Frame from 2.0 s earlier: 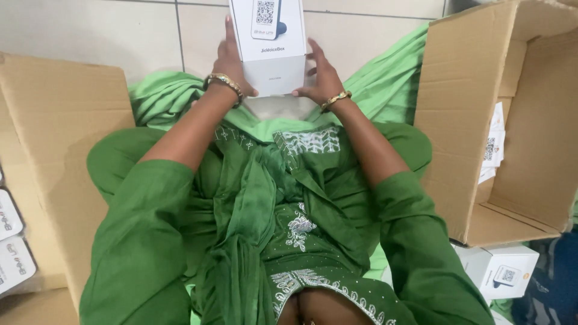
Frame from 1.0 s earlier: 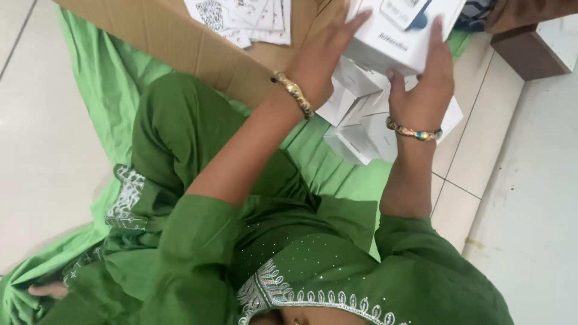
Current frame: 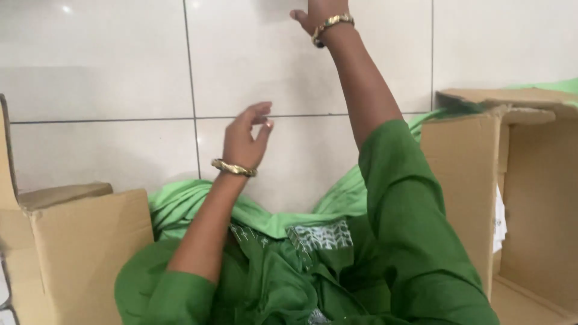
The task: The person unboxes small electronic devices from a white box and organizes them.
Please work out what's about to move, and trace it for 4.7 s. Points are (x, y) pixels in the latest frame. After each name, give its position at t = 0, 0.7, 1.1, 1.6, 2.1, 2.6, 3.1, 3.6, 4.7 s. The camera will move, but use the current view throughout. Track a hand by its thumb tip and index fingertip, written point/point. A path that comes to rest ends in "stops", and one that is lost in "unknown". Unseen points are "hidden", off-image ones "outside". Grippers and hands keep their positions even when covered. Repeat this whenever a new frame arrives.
white JioVoiceBox box: hidden (298, 55) (268, 138) (267, 231) (264, 215) (257, 212) (257, 212) (257, 212) (273, 187)
QR code card: hidden hidden hidden (270, 203) (270, 203) (316, 201) (519, 247) (551, 302) hidden
left hand: (270, 125)/(267, 105) (270, 133)/(252, 109) (268, 139)/(249, 131) (246, 191)/(241, 213) (253, 185)/(230, 151) (306, 202)/(277, 158) (471, 223)/(506, 192) (342, 218)/(357, 194) (276, 221)/(228, 166)
right hand: (291, 16)/outside (291, 40)/(325, 4) (270, 153)/(298, 111) (307, 225)/(311, 197) (289, 182)/(319, 152) (329, 195)/(337, 183) (501, 238)/(527, 231) (440, 239)/(449, 220) (269, 169)/(280, 150)

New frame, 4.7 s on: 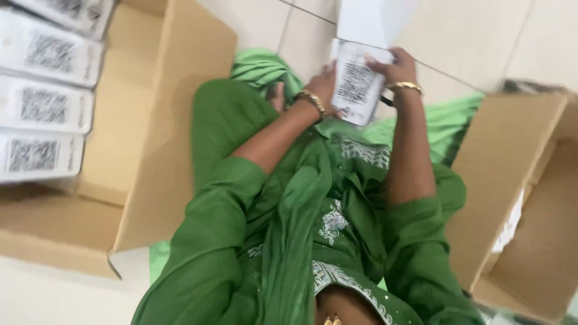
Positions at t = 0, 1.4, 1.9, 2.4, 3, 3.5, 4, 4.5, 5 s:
white JioVoiceBox box: (361, 83) (297, 83) (297, 83) (297, 83) (312, 101) (327, 89) (325, 97) (310, 107) (318, 104)
QR payment speaker device: (355, 83) (71, 170) hidden hidden (113, 43) stops
left hand: (341, 120)/(331, 55) (74, 161)/(53, 151) unknown
right hand: (368, 66)/(379, 59) (256, 120)/(258, 96) (295, 117)/(300, 94) (344, 99)/(355, 80) (400, 39)/(363, 34) (350, 101)/(364, 59) (340, 112)/(364, 73) (353, 130)/(333, 96) (325, 135)/(324, 127)

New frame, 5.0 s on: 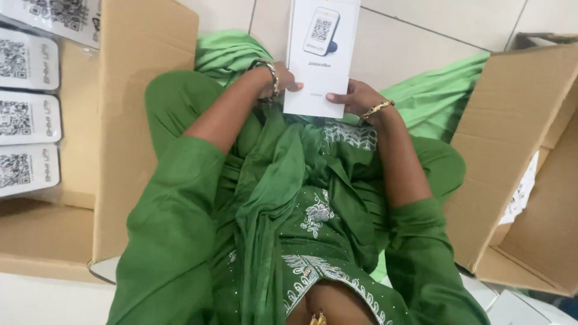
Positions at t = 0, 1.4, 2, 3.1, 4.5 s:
white JioVoiceBox box: (319, 59) outside (568, 299) outside outside
white JioVoiceBox box: hidden hidden hidden (389, 77) (407, 72)
left hand: (305, 86)/(291, 84) (527, 287)/outside (438, 224)/(471, 217) (349, 62)/(326, 35) (359, 85)/(358, 54)
right hand: (330, 94)/(329, 85) outside (534, 312)/outside (384, 104)/(371, 64) (493, 49)/(524, 42)

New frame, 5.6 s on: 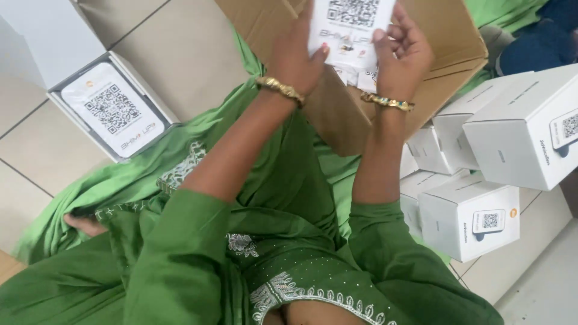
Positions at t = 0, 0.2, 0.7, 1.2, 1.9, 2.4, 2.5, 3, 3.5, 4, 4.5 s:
white JioVoiceBox box: (116, 108) (116, 108) (133, 97) (140, 97) (121, 99) stops
QR code card: (350, 25) (368, 35) (352, 64) hidden hidden hidden hidden hidden hidden hidden hidden
QR payment speaker device: (113, 108) (113, 108) (113, 108) (126, 104) outside outside outside outside outside outside outside
left hand: (322, 49)/outside (328, 49)/(326, 6) (160, 137)/(118, 107) (152, 149)/(92, 117) (8, 251)/outside outside outside outside outside outside outside
right hand: (372, 34)/(394, 6) (396, 55)/(414, 40) (192, 82)/(189, 56) (104, 70)/(136, 50) outside outside outside outside outside outside outside/(123, 6)

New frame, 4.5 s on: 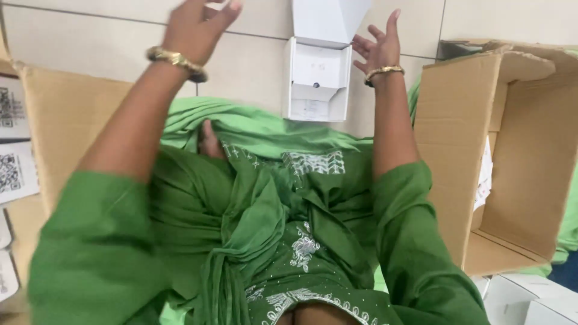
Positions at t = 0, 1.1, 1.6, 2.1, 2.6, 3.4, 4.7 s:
white JioVoiceBox box: (318, 79) (342, 82) (334, 88) (304, 80) (310, 81) (311, 72) (323, 62)
left hand: (228, 6)/(221, 9) (328, 93)/(327, 40) (319, 89)/(323, 48) (278, 78)/(276, 52) (299, 117)/(290, 108) (291, 113)/(292, 58) (299, 100)/(310, 57)
right hand: (396, 13)/(373, 24) (361, 93)/(388, 55) (362, 95)/(383, 61) (345, 94)/(353, 68) (327, 121)/(327, 106) (322, 116)/(348, 72) (332, 115)/(358, 67)

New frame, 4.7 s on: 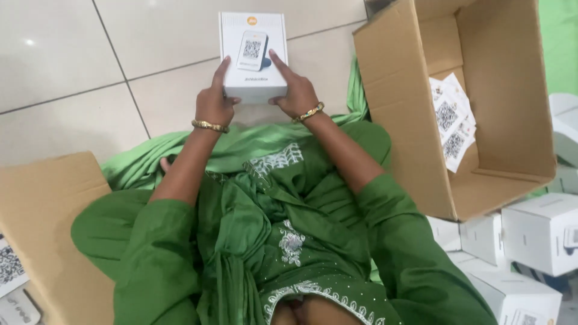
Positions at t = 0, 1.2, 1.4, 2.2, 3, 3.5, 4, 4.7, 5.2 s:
white JioVoiceBox box: (254, 57) outside outside hidden hidden hidden hidden hidden hidden
QR payment speaker device: (17, 253) (17, 253) (17, 253) (17, 253) outside outside outside stops
left hand: (237, 104)/(224, 60) outside outside outside outside outside unknown
right hand: (273, 108)/(272, 53) outside outside (203, 277)/(196, 254) (63, 306)/(19, 283) (68, 306)/(24, 284) (67, 312)/(31, 290) (71, 309)/(35, 289) (65, 311)/(28, 291)

